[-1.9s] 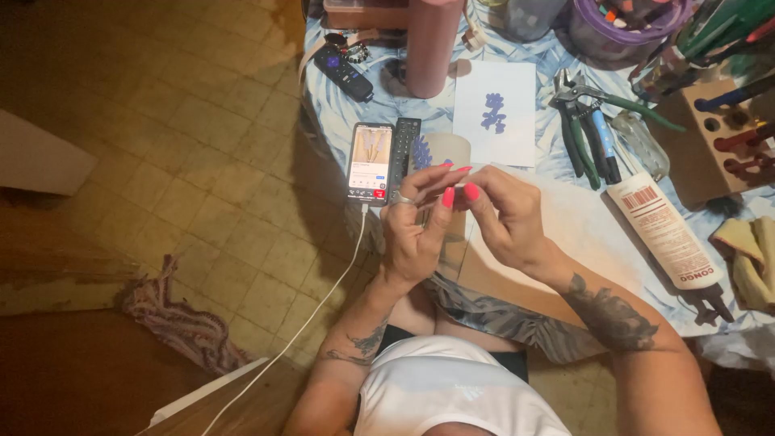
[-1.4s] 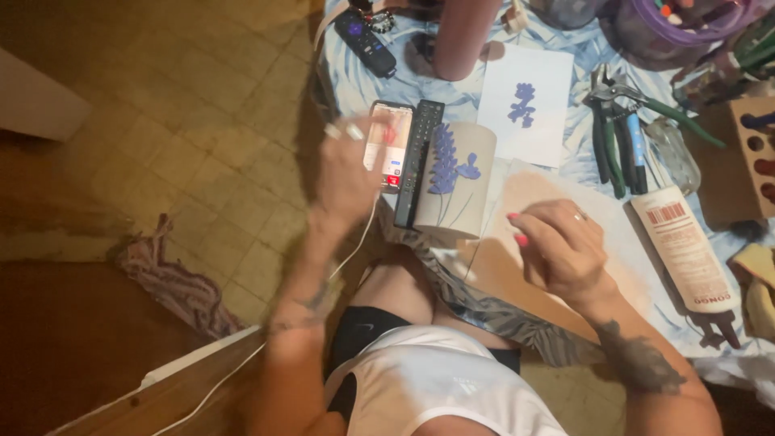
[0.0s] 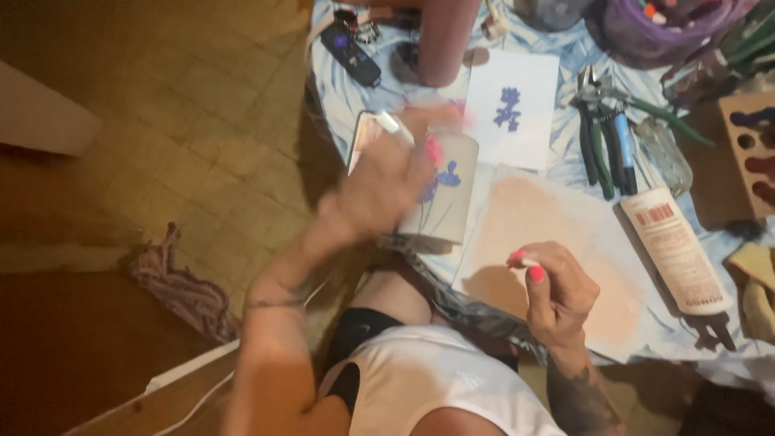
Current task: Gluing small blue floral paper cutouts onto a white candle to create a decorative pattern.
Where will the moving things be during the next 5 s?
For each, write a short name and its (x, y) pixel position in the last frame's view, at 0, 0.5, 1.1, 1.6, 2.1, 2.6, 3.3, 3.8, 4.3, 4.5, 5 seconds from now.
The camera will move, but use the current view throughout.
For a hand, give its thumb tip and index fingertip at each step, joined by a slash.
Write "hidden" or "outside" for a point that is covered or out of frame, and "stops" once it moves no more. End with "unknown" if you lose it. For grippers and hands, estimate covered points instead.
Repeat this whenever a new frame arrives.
white glue bottle with brown nozzle: (674, 256) (674, 256) (674, 256) (669, 242) (764, 266) (716, 280) (673, 255) (665, 256) (663, 255) (661, 256) (674, 273)
small blue paper petal cutout: (529, 263) (544, 297) (535, 291) (532, 269) (541, 253) (540, 260) (518, 262) (515, 261) (516, 262) (514, 260) (512, 253)
left hand: (439, 142)/(455, 116) (537, 304)/(545, 292) (529, 289)/(535, 285) (529, 275)/(531, 266) (537, 260)/(538, 251) (540, 266)/(541, 257) (516, 266)/(515, 257) (512, 265)/(511, 256) (514, 265)/(513, 256) (511, 263)/(512, 254) (506, 256)/(505, 249)
right hand: (535, 265)/(518, 263) (551, 299)/(534, 293) (540, 294)/(523, 285) (657, 269)/(701, 261) outside/(774, 245) (710, 316)/(727, 246) (669, 282)/(661, 239) (659, 281)/(659, 239) (659, 281)/(657, 240) (658, 281)/(658, 240) (649, 294)/(691, 255)

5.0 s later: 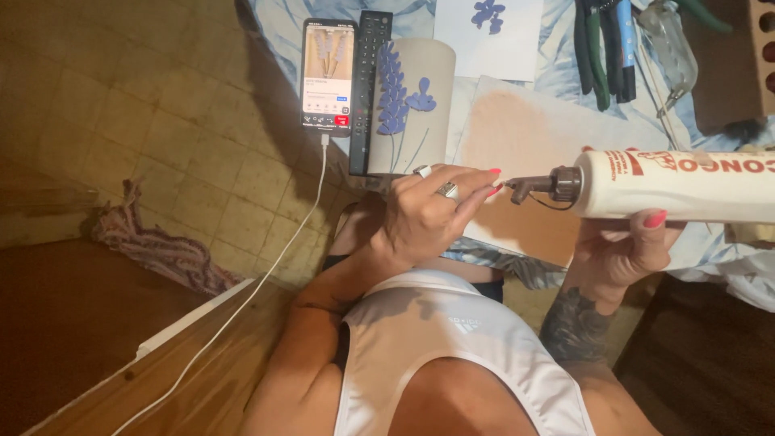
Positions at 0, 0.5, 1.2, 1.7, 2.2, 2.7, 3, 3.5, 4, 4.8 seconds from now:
small blue paper petal cutout: (499, 182) (500, 187) (502, 189) (503, 190) (505, 194) (506, 199) (500, 198) (484, 197) stops
left hand: (493, 185)/(491, 178) (496, 188)/(495, 183) (496, 192)/(496, 185) (498, 192)/(499, 187) (501, 200)/(500, 190) (505, 206)/(502, 194) (497, 205)/(493, 193) (470, 203)/(474, 193) (472, 207)/(474, 196) (467, 203)/(468, 195)
right hand: (652, 213)/(696, 163) (652, 218)/(693, 170) (651, 220)/(689, 171) (650, 220)/(692, 174) (670, 225)/(687, 171) (668, 221)/(684, 172) (669, 220)/(681, 169) (672, 226)/(678, 170) (676, 224)/(674, 169) (670, 221)/(668, 166)

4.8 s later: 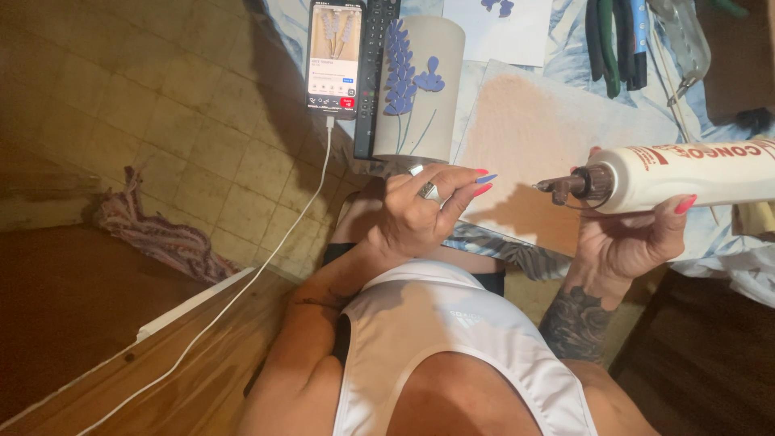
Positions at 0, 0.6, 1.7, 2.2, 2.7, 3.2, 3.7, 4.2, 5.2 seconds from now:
white glue bottle with brown nozzle: (690, 177) (688, 175) (691, 139) stops
small blue paper petal cutout: (486, 179) (484, 178) (536, 207) (494, 153) hidden hidden hidden (467, 162) (426, 68)
left hand: (473, 183)/(474, 175) (474, 184)/(475, 174) (540, 235)/(542, 203) (495, 147)/(494, 140) (408, 26)/(397, 12) (419, 33)/(411, 22) (428, 35)/(419, 29) (457, 122)/(442, 122) (376, 70)/(403, 17)
right hand: (680, 205)/(677, 152) (677, 201)/(673, 151) (674, 176)/(735, 137) (511, 165)/(507, 142) (483, 123)/(485, 107) (490, 126)/(493, 104) (493, 129)/(495, 110) (475, 168)/(470, 159) (431, 57)/(442, 59)

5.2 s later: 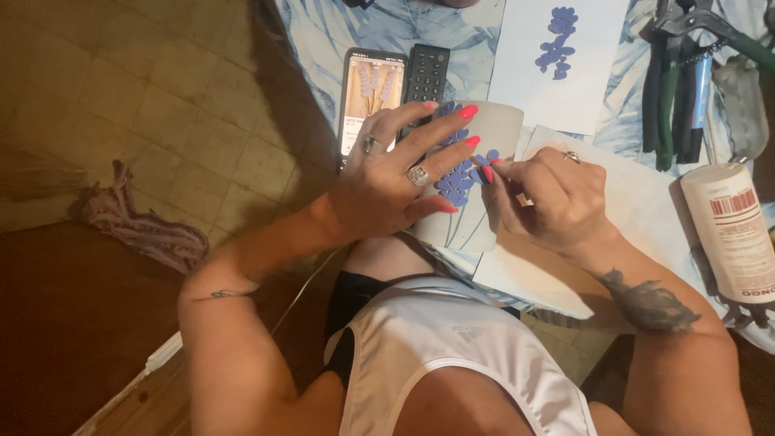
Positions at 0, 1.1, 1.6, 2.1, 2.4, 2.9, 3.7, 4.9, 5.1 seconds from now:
small blue paper petal cutout: (480, 161) (483, 159) (483, 159) (483, 158) (483, 159) (483, 159) (483, 159) (473, 171) (477, 181)
left hand: (449, 215)/(475, 139) (466, 223)/(486, 148) (465, 230)/(493, 156) (469, 231)/(493, 152) (464, 231)/(490, 141) (448, 218)/(455, 127) (427, 235)/(430, 146) (387, 271)/(401, 177) (392, 285)/(407, 191)
right hand: (494, 166)/(505, 168) (527, 180)/(525, 182) (525, 179)/(523, 183) (524, 180)/(521, 185) (524, 181)/(523, 186) (526, 183)/(523, 185) (552, 192)/(549, 199) (481, 160)/(482, 155) (485, 155)/(491, 163)

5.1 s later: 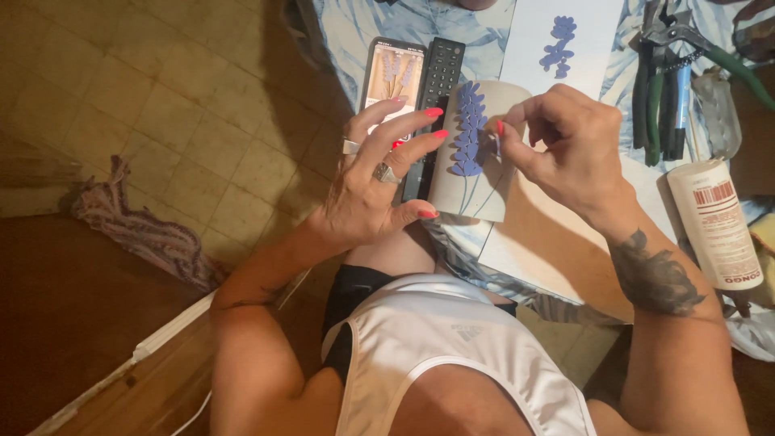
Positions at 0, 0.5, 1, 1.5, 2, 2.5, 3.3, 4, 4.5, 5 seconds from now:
white glue bottle with brown nozzle: (714, 228) (714, 228) (714, 228) (714, 228) (714, 228) (714, 228) outside outside outside outside
small blue paper petal cutout: (496, 144) (489, 143) (506, 142) (598, 187) (596, 268) (600, 268) (624, 266) (631, 273) (632, 278) (631, 280)
left hand: (428, 212)/(440, 135) (451, 189)/(456, 147) (442, 174)/(447, 132) (587, 247)/(609, 216) (598, 280)/(627, 267) (597, 277)/(599, 269) (622, 266)/(613, 261) (622, 268)/(620, 264) (612, 255)/(606, 273) (613, 258)/(604, 275)
right hand: (504, 121)/(509, 128) (493, 130)/(497, 123) (512, 118)/(518, 125) (606, 190)/(594, 186) (597, 255)/(619, 239) (593, 267)/(620, 248) outside outside outside outside

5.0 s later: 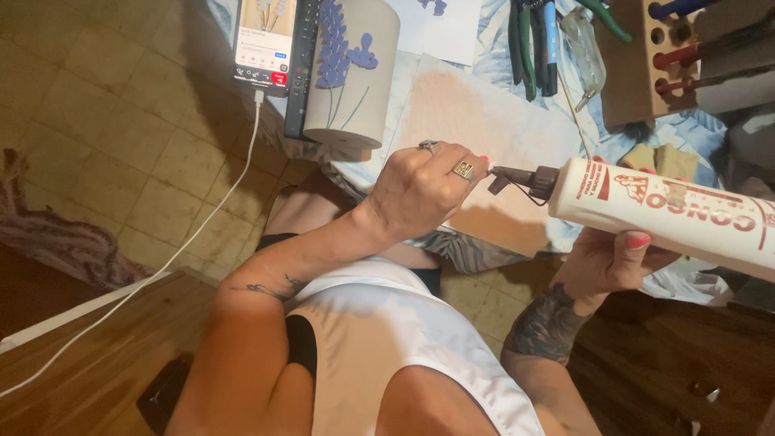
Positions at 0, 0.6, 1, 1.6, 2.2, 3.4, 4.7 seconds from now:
white glue bottle with brown nozzle: (664, 212) (675, 185) (599, 136) (604, 144) stops
small blue paper petal cutout: (488, 171) (490, 173) (463, 183) (426, 170) (411, 146) (366, 40) (357, 36)
left hand: (472, 153)/(467, 173) (488, 173)/(470, 181) (453, 189)/(449, 187) (420, 172)/(418, 157) (393, 134)/(396, 123) (317, 91)/(315, 32) (305, 79)/(326, 38)
right hand: (640, 232)/(711, 209) (689, 201)/(738, 191) (608, 146)/(653, 118) (462, 164)/(440, 166) (431, 151)/(416, 146) (377, 48)/(368, 20) (371, 51)/(351, 16)

